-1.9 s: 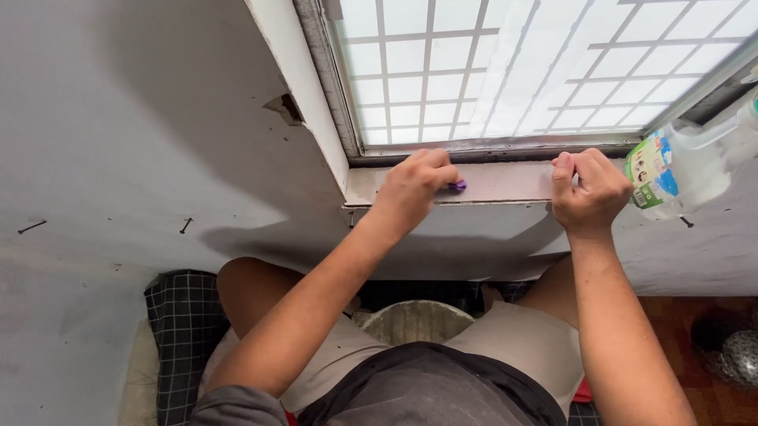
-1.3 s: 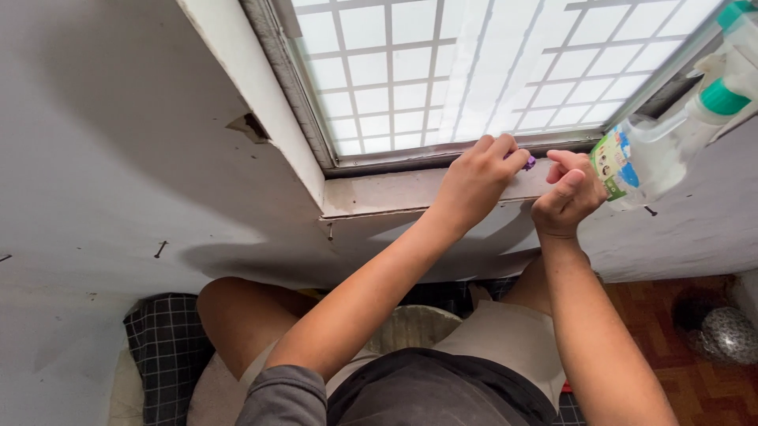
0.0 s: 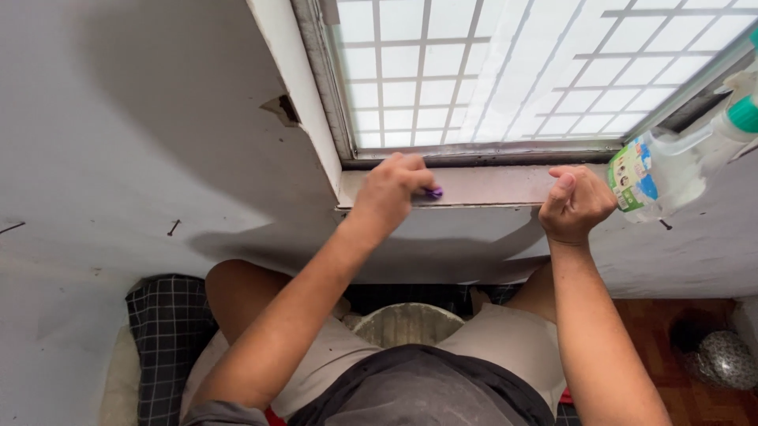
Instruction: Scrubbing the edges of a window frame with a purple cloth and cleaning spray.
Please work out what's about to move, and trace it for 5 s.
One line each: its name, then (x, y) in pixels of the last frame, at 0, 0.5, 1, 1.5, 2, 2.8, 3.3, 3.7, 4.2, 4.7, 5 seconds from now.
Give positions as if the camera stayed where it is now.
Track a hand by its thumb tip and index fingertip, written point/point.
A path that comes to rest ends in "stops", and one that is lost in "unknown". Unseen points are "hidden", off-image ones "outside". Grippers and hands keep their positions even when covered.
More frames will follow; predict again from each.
purple cloth: (434, 192) (489, 170) (415, 171) (466, 164) (431, 170) (480, 168) (459, 171) (397, 175) (440, 178) (485, 182) (490, 189)
left hand: (419, 182)/(428, 193) (467, 176)/(487, 167) (402, 180)/(411, 173) (449, 176)/(458, 165) (421, 175)/(422, 176) (469, 180)/(464, 180) (450, 181)/(453, 184) (372, 185)/(385, 185) (377, 193)/(394, 192) (464, 197)/(490, 188) (474, 195)/(476, 184)

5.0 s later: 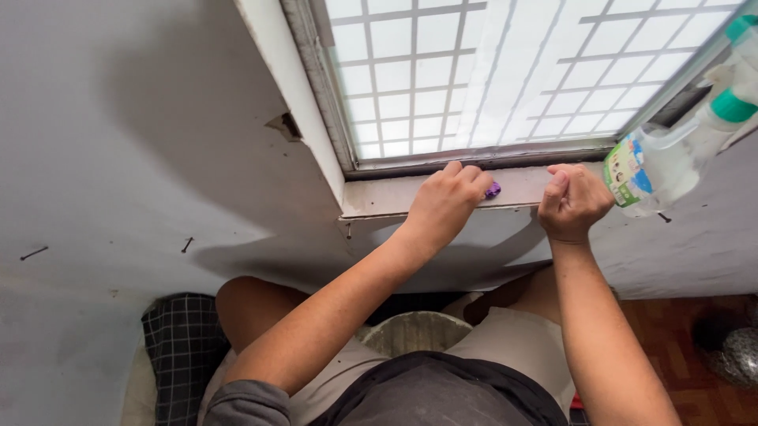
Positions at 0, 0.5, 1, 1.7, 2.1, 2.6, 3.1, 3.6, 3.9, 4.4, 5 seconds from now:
purple cloth: (491, 189) (488, 192) (540, 188) (436, 198) (450, 186) (411, 192) (461, 189) (408, 202) (388, 177) (391, 174) hidden
left hand: (476, 197)/(478, 186) (481, 195)/(476, 190) (518, 178)/(524, 184) (406, 189)/(423, 196) (441, 184)/(443, 184) (377, 189)/(395, 195) (427, 187)/(453, 187) (366, 203)/(388, 206) (368, 192)/(383, 193) (377, 197)/(392, 200) (361, 196)/(376, 196)
right hand: (563, 171)/(550, 174) (585, 177)/(556, 172) (582, 179)/(560, 166) (576, 177)/(559, 169) (581, 171)/(565, 164) (574, 174)/(558, 168) stops

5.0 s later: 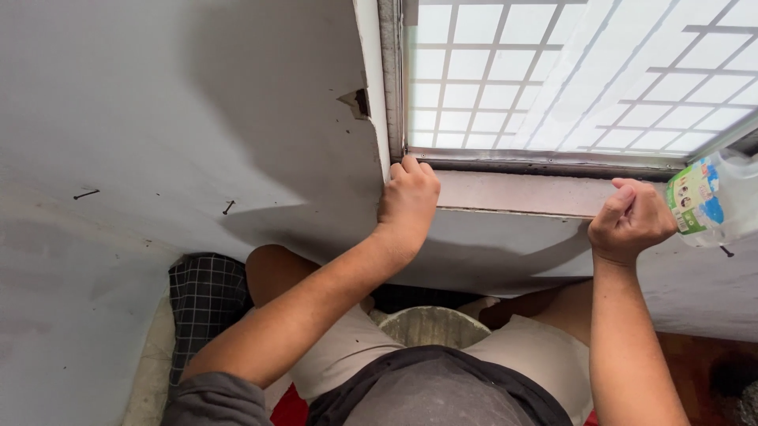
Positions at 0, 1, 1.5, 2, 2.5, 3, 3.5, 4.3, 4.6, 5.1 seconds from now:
purple cloth: hidden hidden (589, 190) (565, 208) (516, 223) (534, 178) (497, 202) (472, 182) (474, 208) (505, 177)
left hand: (403, 185)/(419, 188) (489, 192)/(505, 193) (571, 182)/(581, 191) (553, 197)/(562, 209) (510, 211)/(516, 224) (502, 175)/(534, 179) (460, 191)/(496, 202) (437, 182)/(462, 186) (438, 206)/(467, 207) (491, 181)/(494, 182)
right hand: (634, 190)/(615, 185) (648, 196)/(626, 181) (654, 200)/(625, 182) (650, 202)/(621, 181) (645, 203)/(617, 182) (646, 197)/(623, 184) stops

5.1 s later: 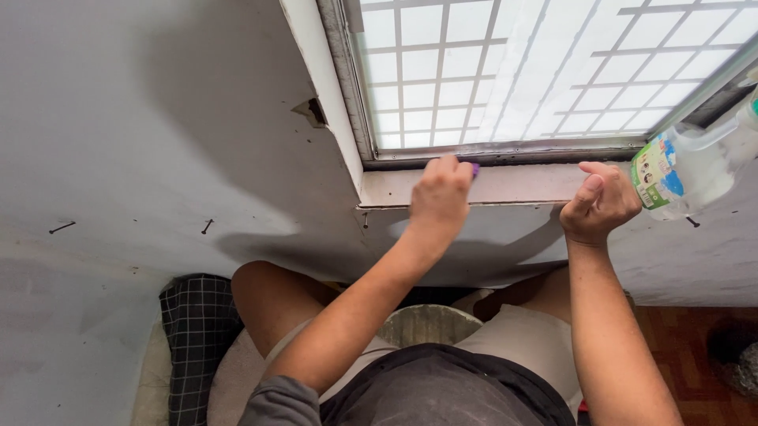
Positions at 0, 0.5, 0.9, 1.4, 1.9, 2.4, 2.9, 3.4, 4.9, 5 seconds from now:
purple cloth: (474, 170) (485, 206) (462, 164) (535, 176) (495, 208) (551, 175) (504, 207) (472, 182) (466, 179) (448, 178)
left hand: (461, 176)/(464, 177) (457, 197)/(481, 205) (447, 168)/(456, 162) (526, 175)/(527, 181) (485, 201)/(487, 208) (529, 174)/(539, 178) (476, 197)/(490, 208) (460, 182)/(469, 180) (383, 224)/(396, 212) (378, 221)/(392, 210)
right hand: (600, 179)/(582, 168) (597, 178)/(579, 169) (602, 180)/(583, 168) (595, 182)/(576, 166) (595, 183)/(574, 166) (608, 190)/(583, 166) (606, 187)/(581, 166) (604, 172)/(583, 166) (462, 182)/(469, 171) (446, 182)/(451, 172)

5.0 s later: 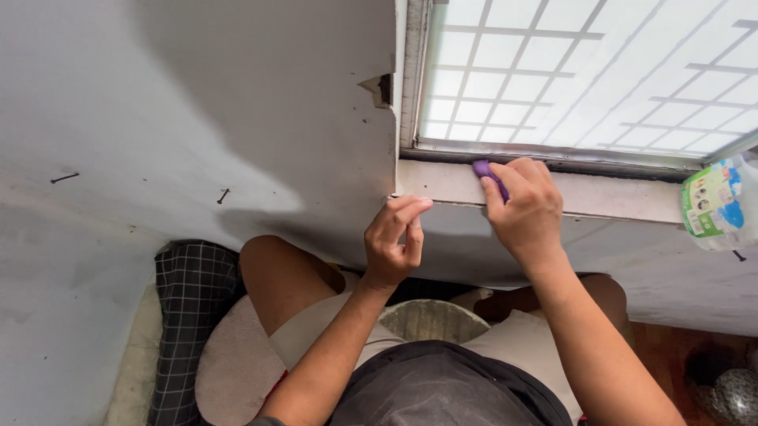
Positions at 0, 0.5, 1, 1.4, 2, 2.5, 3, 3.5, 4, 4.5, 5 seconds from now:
purple cloth: (488, 175) (425, 175) (455, 167) (407, 166) (431, 196) (493, 172) (409, 170) (410, 193) (408, 183) stops
left hand: (415, 212)/(433, 203) (385, 196)/(406, 227) (384, 195)/(405, 226) (382, 184)/(402, 219) (382, 203)/(407, 222) (395, 203)/(412, 226) (394, 198)/(412, 226) stops
right hand: (485, 179)/(491, 169) (431, 178)/(431, 171) (461, 174)/(463, 166) (414, 171)/(415, 169) (446, 195)/(443, 195) (497, 182)/(502, 173) (417, 174)/(416, 170) (420, 190)/(416, 191) (414, 180)/(409, 181) stops

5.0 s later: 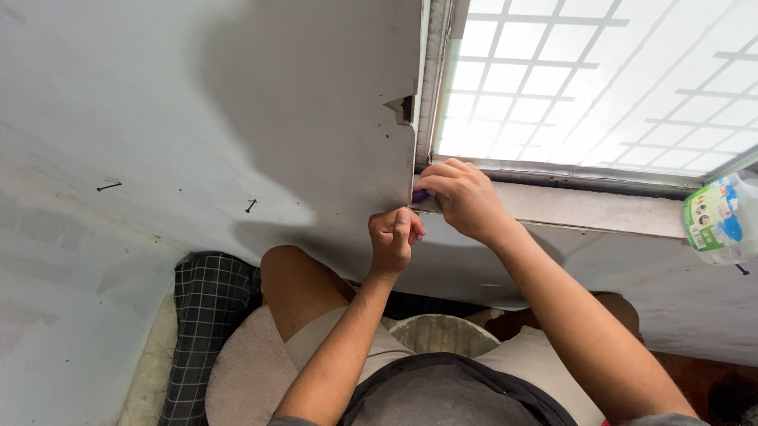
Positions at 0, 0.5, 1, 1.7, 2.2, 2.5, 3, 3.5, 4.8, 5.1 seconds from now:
purple cloth: (422, 195) (455, 216) (552, 186) (462, 188) (572, 195) (515, 192) (482, 188) (453, 181) (444, 185) (470, 202)
left hand: (406, 208)/(422, 236) (417, 211)/(429, 237) (431, 217)/(431, 239) (438, 217)/(435, 238) (445, 222)/(436, 241) (444, 222)/(437, 240) (435, 213)/(438, 237) (432, 209)/(437, 236) (436, 206)/(439, 236) (440, 207)/(441, 237)
right hand: (428, 188)/(419, 194) (467, 204)/(455, 216) (565, 186)/(548, 181) (469, 192)/(464, 190) (571, 196)/(571, 192) (512, 192)/(512, 189) (480, 189)/(480, 184) (451, 185)/(453, 179) (451, 189)/(447, 188) (474, 198)/(472, 200)

